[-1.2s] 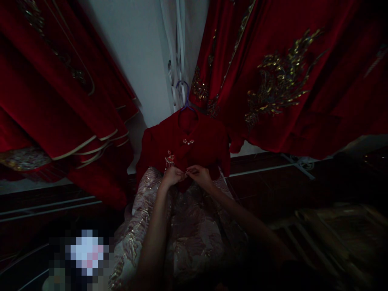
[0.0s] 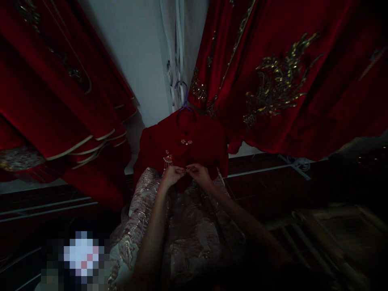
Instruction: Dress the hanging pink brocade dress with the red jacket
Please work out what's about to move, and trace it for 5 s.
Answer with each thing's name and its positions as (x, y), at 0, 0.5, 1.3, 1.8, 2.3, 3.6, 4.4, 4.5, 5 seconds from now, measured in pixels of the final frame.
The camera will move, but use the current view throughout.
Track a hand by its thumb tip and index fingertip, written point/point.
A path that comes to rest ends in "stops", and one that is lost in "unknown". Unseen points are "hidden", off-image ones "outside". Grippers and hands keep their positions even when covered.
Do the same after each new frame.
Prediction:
left hand: (186, 173)/(186, 171) (182, 174)/(186, 171) (174, 173)/(173, 168) (182, 176)/(179, 176) (181, 175)/(183, 173) (183, 173)/(180, 174) (171, 158)/(173, 156) (171, 157)/(172, 157) (172, 154)/(175, 155)
right hand: (188, 170)/(187, 167) (188, 171)/(186, 168) (197, 174)/(194, 158) (186, 176)/(187, 174) (186, 174)/(187, 173) (186, 173)/(187, 172) (198, 168)/(201, 168) (197, 170)/(199, 169) (197, 174)/(199, 173)

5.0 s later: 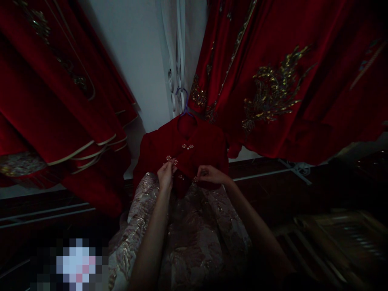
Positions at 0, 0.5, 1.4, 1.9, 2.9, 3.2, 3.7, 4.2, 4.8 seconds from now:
red jacket: (186, 151) (190, 151) (194, 150) (195, 150) (197, 152) (192, 154) (185, 133) (184, 132) (152, 177)
pink brocade dress: (184, 229) (184, 229) (184, 229) (184, 229) (184, 229) (184, 229) (184, 229) (184, 229) (187, 220)
left hand: (172, 159)/(175, 159) (189, 149)/(187, 147) (189, 148)/(192, 148) (189, 148)/(188, 144) (192, 145)/(191, 145) (190, 152)/(184, 145) (162, 142)/(156, 141) (161, 141)/(156, 139) (152, 138)/(153, 138)
right hand: (197, 179)/(199, 177) (212, 180)/(211, 179) (206, 185)/(200, 180) (205, 174)/(201, 170) (208, 174)/(202, 170) (197, 149)/(193, 142) (194, 142)/(205, 134) (209, 130)/(215, 133) (223, 130)/(218, 133)

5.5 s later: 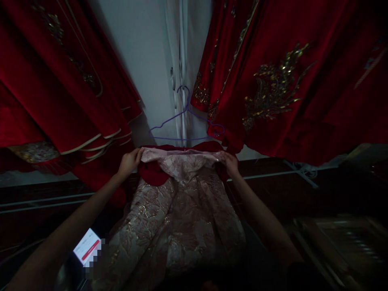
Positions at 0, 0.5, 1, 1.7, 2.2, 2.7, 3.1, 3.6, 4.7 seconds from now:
left hand: (142, 152)/(143, 153) (195, 151)/(194, 151) (196, 159)/(196, 158) (191, 159)/(191, 158) (190, 158)/(191, 157) (187, 157)/(189, 155) (188, 157)/(189, 156) (197, 153)/(197, 153) (141, 134)/(143, 140)
right hand: (224, 152)/(222, 152) (211, 151)/(208, 151) (239, 144)/(236, 144) (234, 136)/(231, 137) (237, 140)/(235, 139) (234, 136)/(231, 135) (237, 137)/(234, 136) (212, 124)/(211, 125) (211, 123)/(210, 125)

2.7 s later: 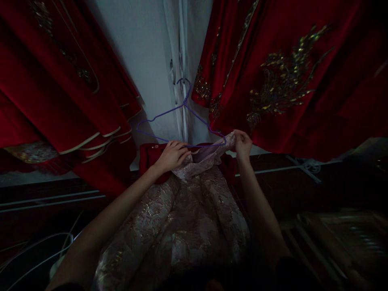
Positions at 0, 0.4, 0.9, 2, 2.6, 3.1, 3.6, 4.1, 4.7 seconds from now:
red jacket: (152, 156) (152, 156) (152, 156) (152, 156) (155, 168) (159, 155) (166, 136) (174, 135) (179, 133)
pink brocade dress: (185, 213) (184, 213) (188, 211) (184, 206) (185, 205) (185, 202) (186, 209) (185, 217) (185, 217)
left hand: (189, 155)/(191, 152) (189, 155)/(191, 153) (200, 150)/(199, 150) (141, 132)/(143, 137) (150, 145)/(149, 138) unknown
right hand: (238, 131)/(234, 131) (241, 132)/(237, 131) (215, 120)/(213, 120) (214, 118)/(212, 121) (214, 118)/(213, 121) (214, 118)/(213, 120) (210, 115)/(212, 123) unknown

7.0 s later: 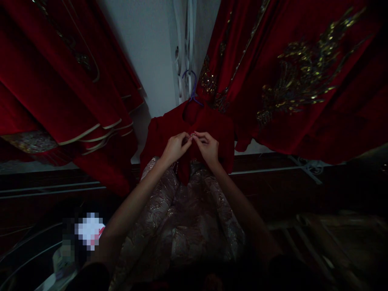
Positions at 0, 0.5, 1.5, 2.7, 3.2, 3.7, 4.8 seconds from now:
red jacket: (189, 131) (190, 131) (192, 136) stops
left hand: (192, 140)/(192, 140) (192, 141)/(191, 141) (198, 139)/(199, 136) (191, 163)/(188, 163) (175, 150)/(173, 147) (176, 149)/(173, 145) (178, 150)/(176, 147)
right hand: (196, 137)/(195, 134) (194, 138)/(194, 132) (205, 157)/(206, 140) (190, 167)/(192, 160) (184, 160)/(185, 157) (183, 145)/(182, 142) (181, 150)/(184, 145)

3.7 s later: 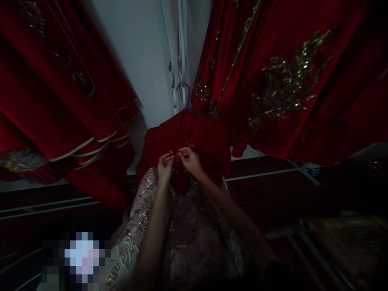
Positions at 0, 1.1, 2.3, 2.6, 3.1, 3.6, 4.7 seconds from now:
left hand: (173, 159)/(170, 154) (175, 160)/(173, 156) (183, 177)/(182, 165) (183, 176)/(180, 169) (184, 179)/(180, 175) (186, 176)/(185, 172) (176, 177)/(173, 171)
right hand: (180, 154)/(179, 152) (178, 159)/(181, 154) (200, 168)/(198, 166) (200, 168)/(197, 165) (196, 177)/(192, 175) (189, 172)/(186, 169) (186, 174)/(183, 172)

